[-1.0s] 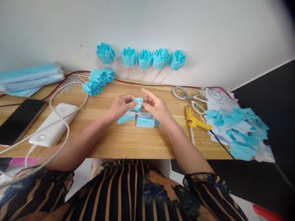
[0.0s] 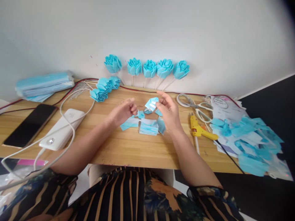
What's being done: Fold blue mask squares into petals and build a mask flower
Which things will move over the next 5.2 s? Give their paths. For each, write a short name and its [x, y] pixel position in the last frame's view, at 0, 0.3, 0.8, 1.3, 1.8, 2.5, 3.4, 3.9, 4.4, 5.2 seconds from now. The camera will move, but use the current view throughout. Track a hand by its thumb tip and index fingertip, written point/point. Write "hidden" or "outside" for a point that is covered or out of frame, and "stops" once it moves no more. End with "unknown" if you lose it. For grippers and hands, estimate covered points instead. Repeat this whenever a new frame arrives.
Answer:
folded blue mask petal: [152, 104] [151, 105] [147, 110] [150, 112] [149, 113] [147, 112] [140, 114] [147, 110] [145, 110] [144, 110]
left hand: [138, 98]/[129, 107] [137, 105]/[131, 107] [143, 109]/[141, 109] [138, 110]/[149, 108] [138, 109]/[147, 110] [138, 103]/[138, 105] [143, 108]/[141, 110] [110, 154]/[112, 163] [124, 176]/[130, 161] [145, 109]/[142, 111]
right hand: [156, 103]/[156, 92] [155, 104]/[155, 92] [150, 108]/[148, 98] [153, 107]/[149, 108] [152, 106]/[147, 108] [158, 99]/[147, 107] [154, 104]/[139, 113] [149, 106]/[149, 103] [148, 108]/[147, 96] [148, 111]/[145, 95]

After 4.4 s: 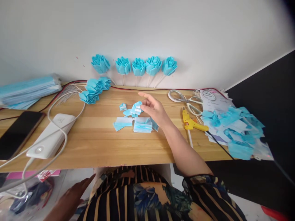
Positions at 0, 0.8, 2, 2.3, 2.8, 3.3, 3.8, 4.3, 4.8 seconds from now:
folded blue mask petal: [137, 109] [136, 109] [139, 107] [138, 105] [138, 105] [140, 108] [132, 95] [120, 100] [120, 100]
left hand: [121, 176]/[126, 161] [137, 108]/[134, 110] [136, 107]/[133, 112] [136, 109]/[132, 111] [136, 109]/[133, 112] [137, 111]/[134, 114] [127, 101]/[125, 103] [113, 101]/[113, 105] [114, 100]/[114, 102]
right hand: [140, 106]/[138, 94] [141, 109]/[137, 93] [141, 106]/[139, 95] [139, 108]/[137, 94] [140, 109]/[137, 93] [142, 103]/[140, 93] [150, 95]/[147, 89] [151, 95]/[149, 91] [147, 99]/[145, 95]

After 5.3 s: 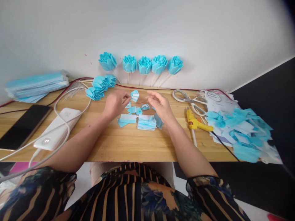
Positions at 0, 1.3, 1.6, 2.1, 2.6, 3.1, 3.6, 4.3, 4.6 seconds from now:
folded blue mask petal: [135, 96] [134, 96] [132, 99] [125, 94] [127, 96] stops
folded blue mask petal: [128, 106] [128, 106] [128, 106] [127, 105] [131, 95] [127, 100] stops
folded blue mask petal: [145, 107] [145, 107] [145, 107] [145, 107] [145, 107] [145, 107] [144, 108] [140, 102] [140, 103]
blue and white mask square: [159, 121] [159, 121] [159, 121] [159, 121] [159, 121] [159, 121] [159, 121] [159, 121] [155, 116]
left hand: [128, 99]/[129, 100] [124, 94]/[126, 91] [130, 96]/[131, 94] [119, 94]/[123, 93] [123, 94]/[126, 92] [126, 96]/[124, 102] [124, 96]/[127, 92] [139, 103]/[136, 106] [139, 104]/[136, 107]
right hand: [148, 98]/[146, 93] [135, 96]/[133, 85] [133, 98]/[130, 86] [132, 104]/[130, 104] [134, 96]/[134, 97] [147, 97]/[143, 94] [148, 106]/[147, 105] [145, 102]/[146, 98] [145, 101]/[144, 93]

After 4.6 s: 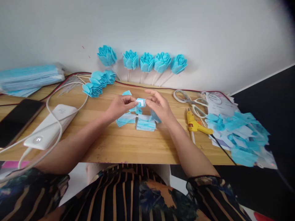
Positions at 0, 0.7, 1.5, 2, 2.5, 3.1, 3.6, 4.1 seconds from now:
folded blue mask petal: [141, 103] [134, 91] [121, 93] stops
folded blue mask petal: [155, 108] [155, 108] [155, 108] [157, 109] [159, 109] [157, 95] [146, 100] [147, 97]
blue and white mask square: [155, 117] [157, 113] [163, 111] [169, 111] [166, 124] [151, 113] [149, 114] [148, 111]
left hand: [139, 103]/[136, 107] [129, 93]/[127, 98] [123, 93]/[124, 85] [167, 109]/[167, 113] [161, 114]/[163, 114] [146, 99]/[143, 105] [144, 97]/[141, 101] [145, 96]/[142, 99]
right hand: [146, 101]/[144, 92] [150, 99]/[148, 89] [170, 89]/[167, 84] [174, 87]/[170, 81] [160, 106]/[158, 105] [160, 97]/[160, 88] [153, 101]/[151, 87] [152, 100]/[150, 96]

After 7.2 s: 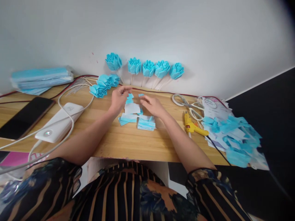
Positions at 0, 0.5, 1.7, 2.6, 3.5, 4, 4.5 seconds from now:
folded blue mask petal: [134, 109] [134, 109] [134, 109] [134, 109] [142, 102] [149, 104] [154, 100]
folded blue mask petal: hidden [140, 111] [140, 111] [140, 111] [137, 104] [142, 106] [143, 107]
blue and white mask square: [132, 109] [143, 97] [154, 103] [169, 102] [168, 105] stops
left hand: [128, 92]/[132, 90] [136, 88]/[140, 89] [149, 104]/[146, 111] [134, 94]/[134, 98] [134, 103]/[136, 103] [137, 104]/[138, 105] [133, 104]/[139, 103]
right hand: [140, 101]/[137, 98] [147, 96]/[146, 95] [154, 98]/[155, 103] [170, 98]/[170, 106] [151, 104]/[147, 99] [148, 106]/[148, 95] [153, 102]/[154, 92]

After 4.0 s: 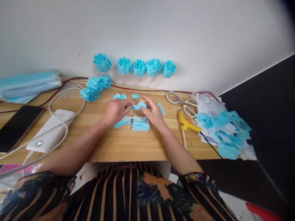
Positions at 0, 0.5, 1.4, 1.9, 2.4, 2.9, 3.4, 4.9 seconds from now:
folded blue mask petal: [142, 105] [147, 101] [137, 105] [139, 108] [139, 109] [138, 107] [138, 100] [138, 100]
folded blue mask petal: [135, 107] [136, 109] [143, 114] [143, 114] [143, 114] [143, 114] [143, 114] [136, 110]
left hand: [130, 106]/[131, 107] [126, 106]/[132, 104] [133, 104]/[131, 108] [135, 107]/[133, 110] [136, 108]/[134, 111] [134, 105]/[132, 109] [129, 99]/[129, 102] [136, 107]/[134, 110]
right hand: [141, 107]/[140, 96] [145, 104]/[146, 93] [141, 108]/[142, 94] [139, 110]/[139, 95] [138, 111]/[137, 98] [141, 108]/[140, 96] [144, 101]/[142, 93] [139, 107]/[136, 105]

